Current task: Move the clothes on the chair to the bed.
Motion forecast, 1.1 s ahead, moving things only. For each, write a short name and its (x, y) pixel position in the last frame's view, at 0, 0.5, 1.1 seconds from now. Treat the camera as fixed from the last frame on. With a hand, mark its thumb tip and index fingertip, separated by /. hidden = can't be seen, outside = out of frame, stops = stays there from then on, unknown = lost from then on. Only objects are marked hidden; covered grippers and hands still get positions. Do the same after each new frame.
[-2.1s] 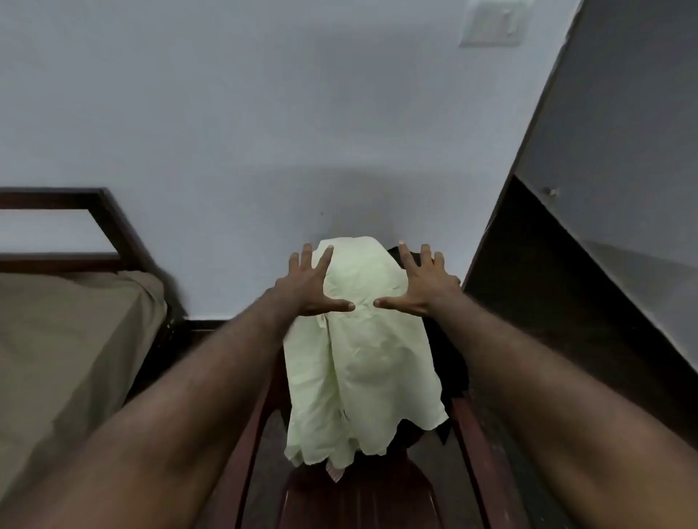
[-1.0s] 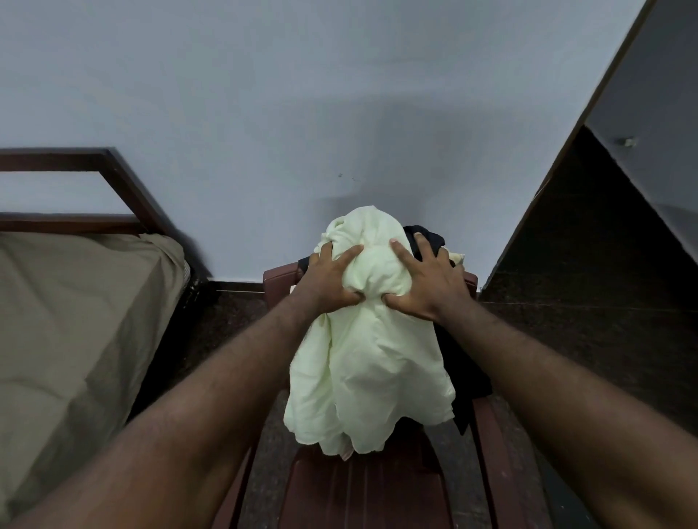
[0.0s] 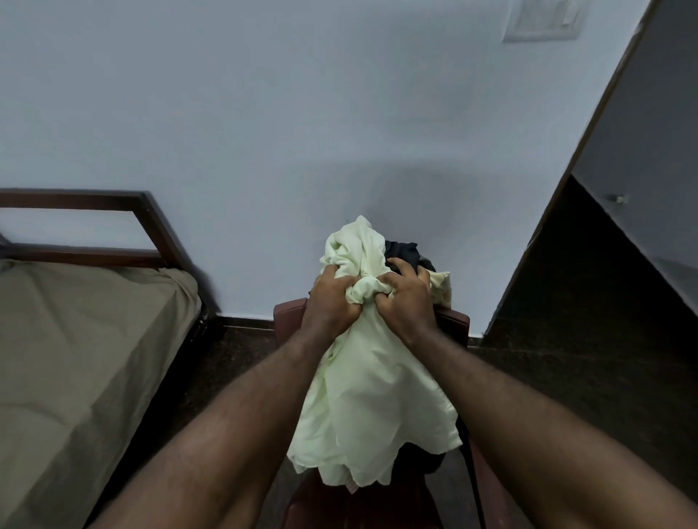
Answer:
pale yellowish-white shirt: (369, 365) (280, 385) outside
bundle of dark clothes: (420, 273) (360, 285) outside
left hand: (364, 296)/(362, 284) (252, 286)/(256, 260) outside
right hand: (381, 295)/(375, 283) (281, 277)/(273, 256) outside

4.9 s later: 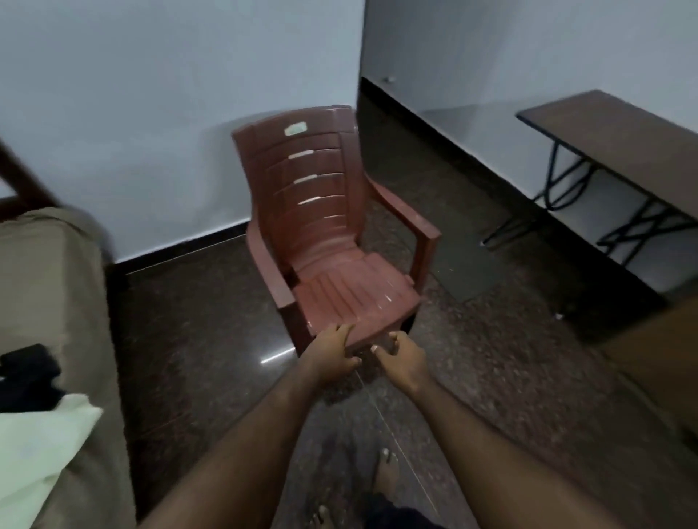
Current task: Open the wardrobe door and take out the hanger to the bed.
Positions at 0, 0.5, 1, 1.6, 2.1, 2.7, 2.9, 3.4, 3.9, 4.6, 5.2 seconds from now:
left hand: (360, 360)/(352, 321) (632, 403)/(638, 358) outside outside outside outside outside outside unknown
right hand: (373, 348)/(386, 340) (666, 405)/(685, 409) outside outside outside outside outside outside unknown

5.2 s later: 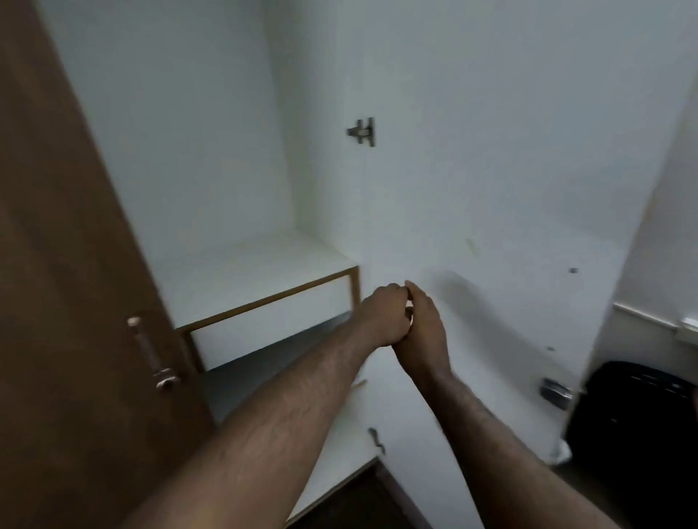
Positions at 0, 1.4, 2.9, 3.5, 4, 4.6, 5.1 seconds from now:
left wooden wardrobe door: (71, 305) outside outside hidden outside stops
left hand: (405, 308)/(405, 297) (111, 246)/(62, 233) unknown
right hand: (390, 320)/(407, 283) (124, 261)/(129, 272) unknown

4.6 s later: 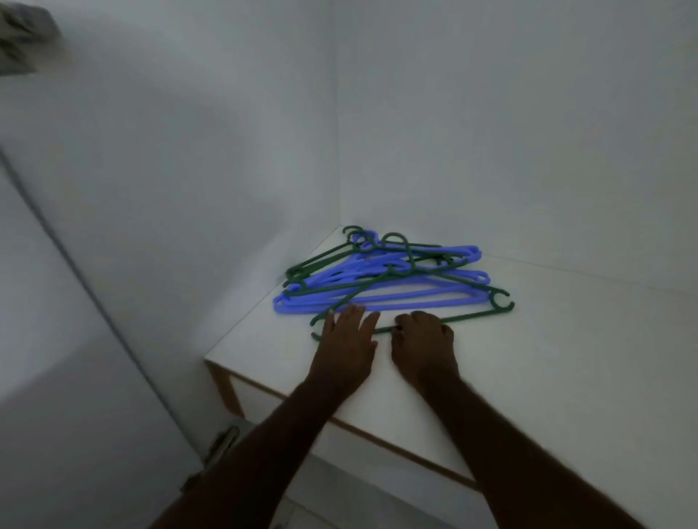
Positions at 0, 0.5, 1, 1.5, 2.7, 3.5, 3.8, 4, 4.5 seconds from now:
bunch of blue and green hangers: (384, 281) (339, 240) (325, 214) (339, 217) (350, 211) hidden hidden hidden hidden
left hand: (369, 350)/(370, 329) (376, 351)/(372, 337) (367, 284)/(360, 271) (383, 305)/(374, 284) (359, 287)/(355, 273) (462, 432)/(467, 413) outside outside unknown
right hand: (397, 328)/(398, 323) (406, 326)/(402, 304) (399, 314)/(407, 316) (391, 310)/(400, 299) (391, 309)/(408, 299) (480, 332)/(456, 330) (469, 441)/(437, 407) outside/(335, 515) unknown

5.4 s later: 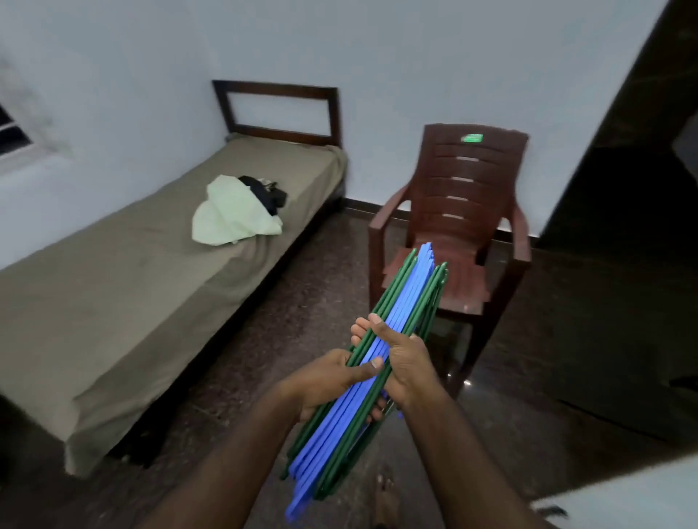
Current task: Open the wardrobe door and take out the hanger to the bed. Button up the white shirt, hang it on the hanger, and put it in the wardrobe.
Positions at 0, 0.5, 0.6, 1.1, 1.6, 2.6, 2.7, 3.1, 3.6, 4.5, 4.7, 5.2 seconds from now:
bunch of blue and green hangers: (371, 371) (285, 253) (267, 246) (206, 211) (187, 208) (128, 224) (118, 227) (58, 213) (98, 253) (107, 255) stops
left hand: (387, 362)/(387, 390) (293, 271)/(297, 279) (280, 269)/(282, 273) (219, 247)/(218, 245) (204, 231)/(203, 236) (137, 241)/(139, 242) (121, 242)/(124, 243) (59, 234)/(61, 233) (101, 272)/(104, 272) (140, 266)/(137, 268) (162, 267)/(156, 272) (194, 236)/(196, 242)
right hand: (370, 322)/(363, 324) (273, 233)/(270, 238) (254, 224)/(252, 231) (196, 195)/(220, 208) (193, 208)/(195, 207) (141, 222)/(140, 221) (131, 228)/(130, 227) (74, 220)/(77, 218) (111, 254)/(112, 254) (142, 264)/(139, 261) (163, 263)/(161, 265) (196, 234)/(197, 239)

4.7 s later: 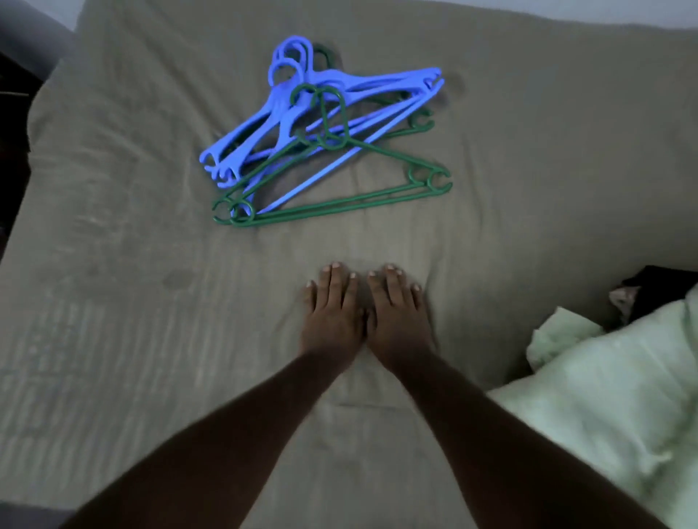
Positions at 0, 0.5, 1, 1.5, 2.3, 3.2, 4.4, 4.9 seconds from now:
pale yellowish-white shirt: (611, 404) (611, 404) (624, 372) (601, 367) (593, 408) (644, 504) outside hidden
left hand: (361, 316)/(351, 289) (482, 431)/(468, 416) outside outside/(656, 416) outside unknown
right hand: (369, 316)/(373, 286) (495, 447)/(476, 436) outside outside outside unknown

